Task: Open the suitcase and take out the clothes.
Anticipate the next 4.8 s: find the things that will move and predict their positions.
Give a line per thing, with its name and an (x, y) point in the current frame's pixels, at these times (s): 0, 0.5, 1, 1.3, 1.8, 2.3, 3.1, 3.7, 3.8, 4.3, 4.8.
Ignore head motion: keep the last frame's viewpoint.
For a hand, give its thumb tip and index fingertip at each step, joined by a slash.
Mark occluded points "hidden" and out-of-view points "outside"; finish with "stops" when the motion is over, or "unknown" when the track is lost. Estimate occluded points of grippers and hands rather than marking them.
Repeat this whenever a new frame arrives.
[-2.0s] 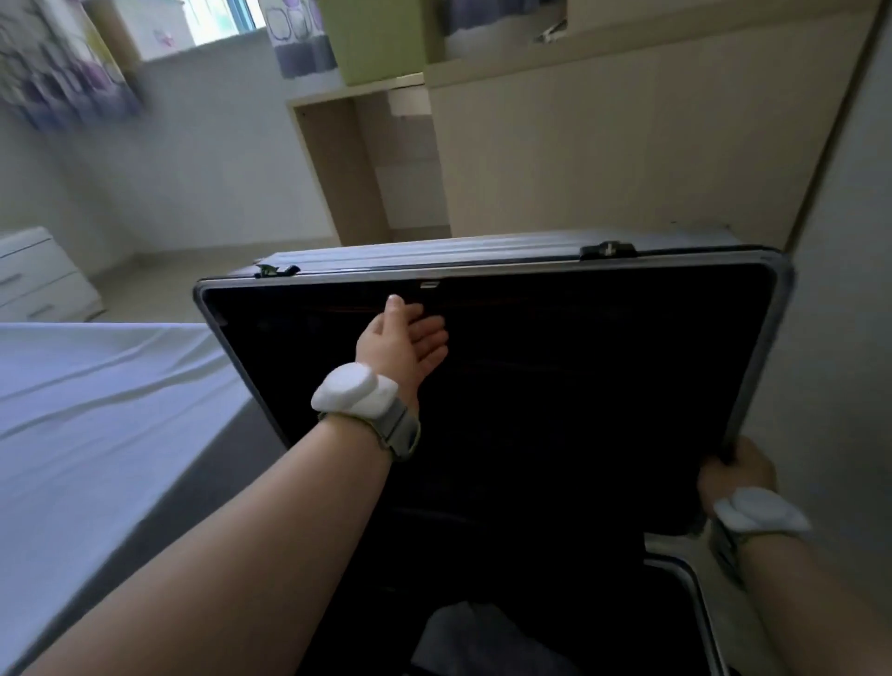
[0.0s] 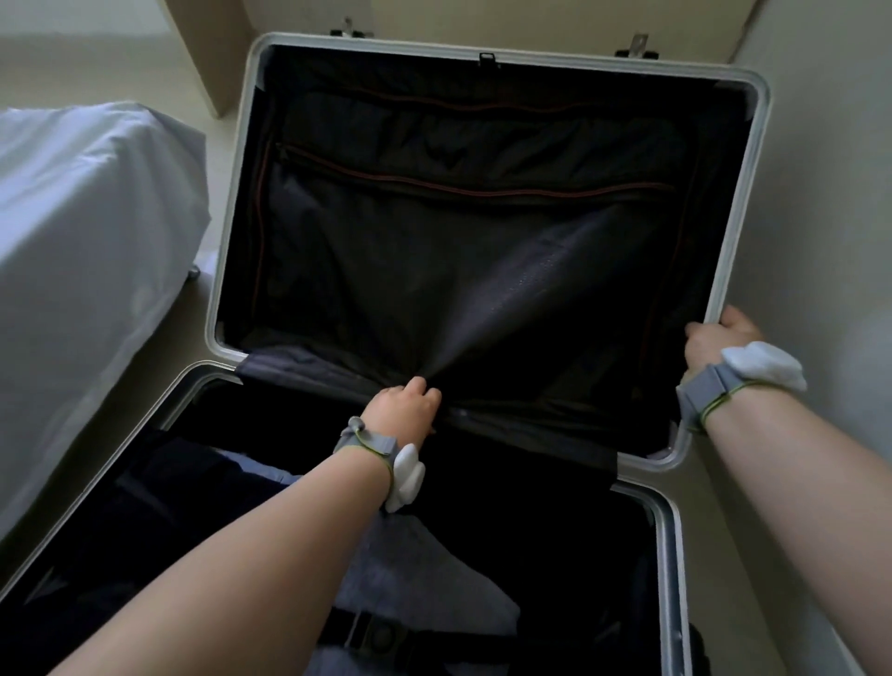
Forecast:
black aluminium-frame suitcase: (432, 411) (405, 457) (391, 473) (396, 457) (396, 457) (406, 456) (401, 566) (390, 657) stops
black luggage strap with buckle: (376, 638) (376, 638) (376, 638) (376, 638) (376, 638) (376, 638) (376, 638) outside outside outside outside
left hand: (432, 421)/(428, 397) (410, 468)/(415, 436) (400, 483)/(412, 428) (376, 531)/(389, 465) outside outside outside outside outside outside outside

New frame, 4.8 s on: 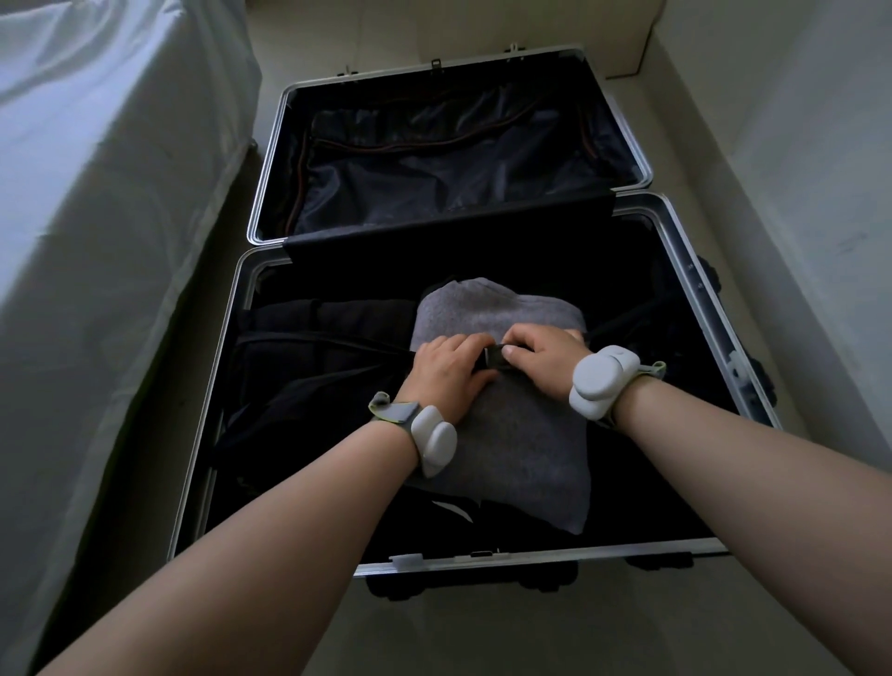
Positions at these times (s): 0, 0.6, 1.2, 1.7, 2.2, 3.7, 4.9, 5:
grey shirt with black sleeves: (502, 407) (502, 407) (502, 407) (502, 407) (502, 407) (502, 407) (435, 197) (324, 10)
black luggage strap with buckle: (493, 357) (488, 355) (491, 351) (501, 354) (457, 328) (204, 440) stops
left hand: (491, 368)/(487, 340) (494, 369)/(495, 342) (497, 367)/(497, 344) (497, 356)/(492, 365) (477, 331)/(473, 317) (332, 358)/(334, 314) (414, 243)/(389, 217) (333, 83)/(337, 132)
right hand: (501, 341)/(499, 349) (495, 354)/(498, 357) (500, 366)/(500, 349) (497, 374)/(498, 354) (636, 307)/(643, 275) (428, 379)/(443, 322) (447, 203)/(512, 167) (336, 66)/(435, 19)

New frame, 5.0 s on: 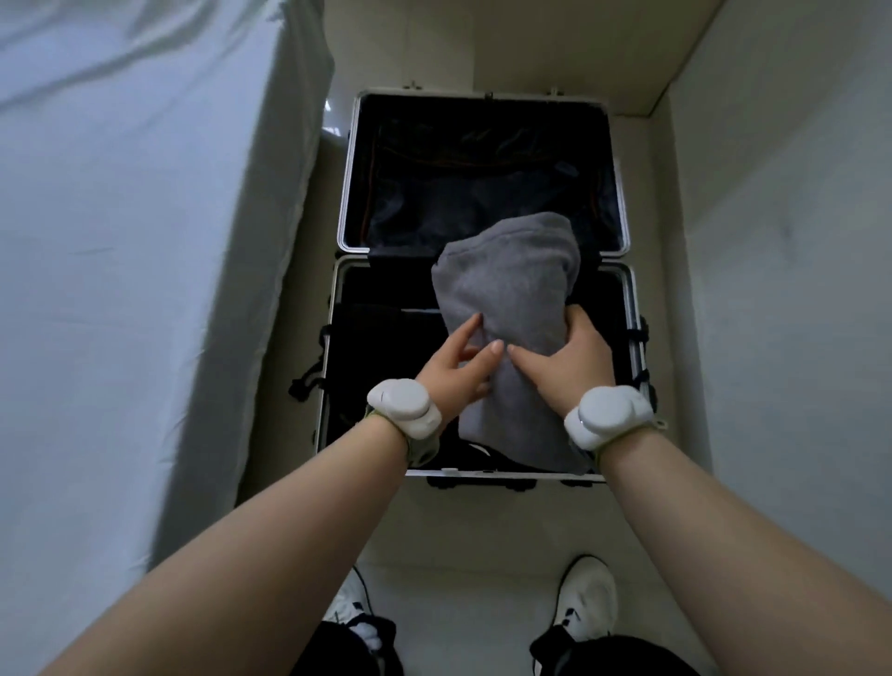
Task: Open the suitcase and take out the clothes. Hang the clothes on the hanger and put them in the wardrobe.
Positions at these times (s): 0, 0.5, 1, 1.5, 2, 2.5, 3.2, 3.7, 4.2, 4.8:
grey shirt with black sleeves: (510, 334) (207, 156) hidden hidden hidden hidden hidden hidden hidden hidden
left hand: (504, 343)/(482, 314) (148, 51)/(237, 86) unknown
right hand: (507, 342)/(536, 315) (490, 103)/(453, 9) unknown

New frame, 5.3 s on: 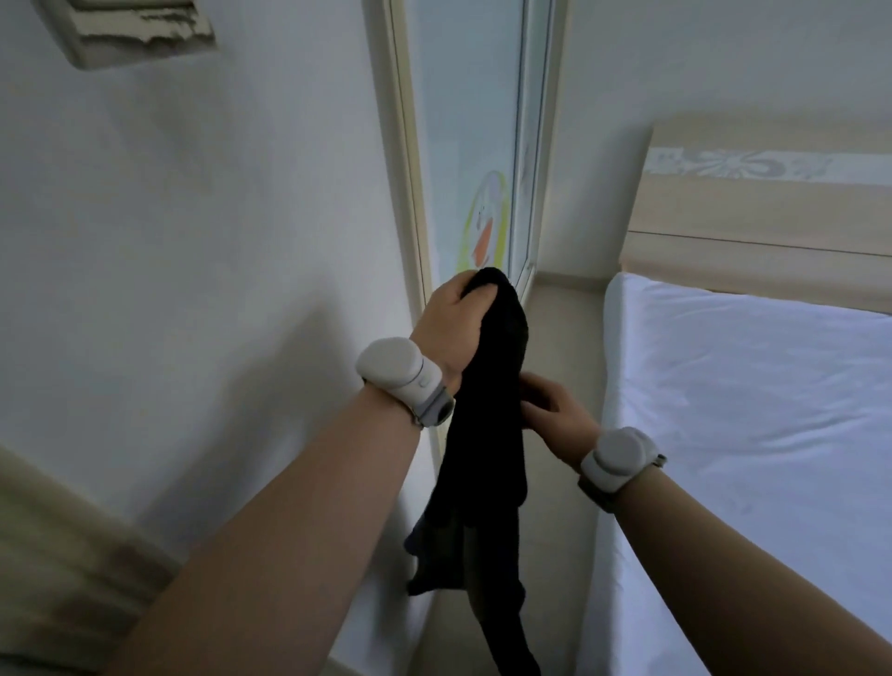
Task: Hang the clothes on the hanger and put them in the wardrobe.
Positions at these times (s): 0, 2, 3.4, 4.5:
grey shirt with black sleeves: (481, 460) (509, 270) (514, 178) (520, 150)
pale blue sliding wardrobe door: (467, 167) (504, 110) (546, 57) (562, 60)
left hand: (496, 280)/(510, 277) (474, 191)/(467, 191) (485, 99)/(483, 94) (485, 79)/(487, 77)
right hand: (501, 402)/(490, 382) (460, 143)/(442, 170) (505, 119)/(499, 88) (508, 97)/(509, 76)

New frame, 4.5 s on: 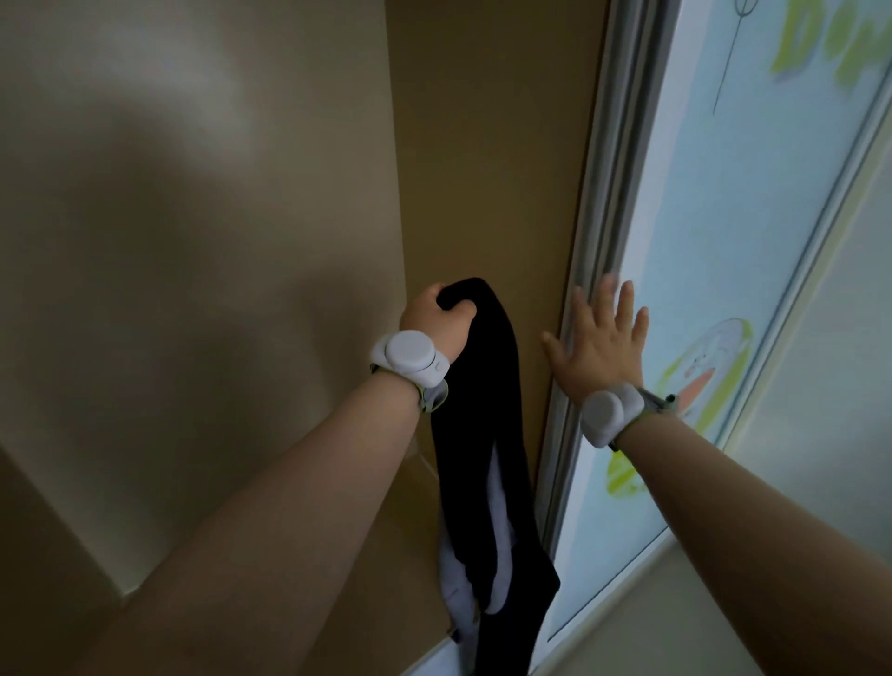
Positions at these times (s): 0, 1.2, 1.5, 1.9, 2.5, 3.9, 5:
grey shirt with black sleeves: (488, 481) (46, 616) outside outside (51, 514) outside outside
left hand: (465, 300)/(466, 300) outside outside outside outside outside outside
right hand: (540, 336)/(571, 291) (109, 506)/(99, 487) (75, 520)/(43, 501) outside outside outside outside

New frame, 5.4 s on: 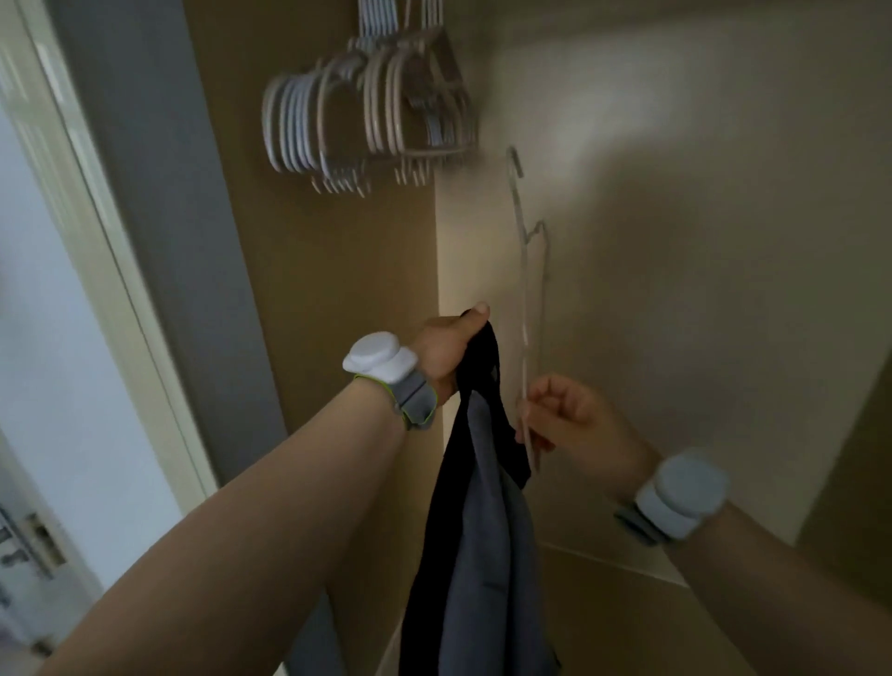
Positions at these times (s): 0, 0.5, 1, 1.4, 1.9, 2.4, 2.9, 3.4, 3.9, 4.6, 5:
grey shirt with black sleeves: (477, 509) (512, 581) (509, 612) (445, 590) (428, 556) (434, 567) (425, 578) (457, 559) (456, 573) (476, 536) (503, 560)
pale plastic hanger: (530, 307) (520, 427) (562, 458) (615, 463) (595, 469) (554, 453) (530, 464) (521, 445) (505, 415) (487, 391) (473, 410)
left hand: (489, 307)/(486, 333) (518, 397)/(517, 415) (505, 448)/(508, 456) (419, 422)/(425, 434) (436, 400)/(436, 407) (439, 396)/(451, 378) (469, 399)/(475, 384) (499, 406)/(489, 381) (498, 380)/(483, 373) (476, 367)/(462, 372) (461, 387)/(441, 392)
right hand: (520, 408)/(522, 416) (543, 437)/(535, 441) (539, 381)/(547, 399) (603, 423)/(596, 430) (572, 427)/(567, 440) (546, 410)/(537, 410) (525, 425)/(526, 438) (535, 405)/(531, 412) (544, 452)/(547, 440) (570, 535)/(577, 509) (650, 484)/(639, 489)

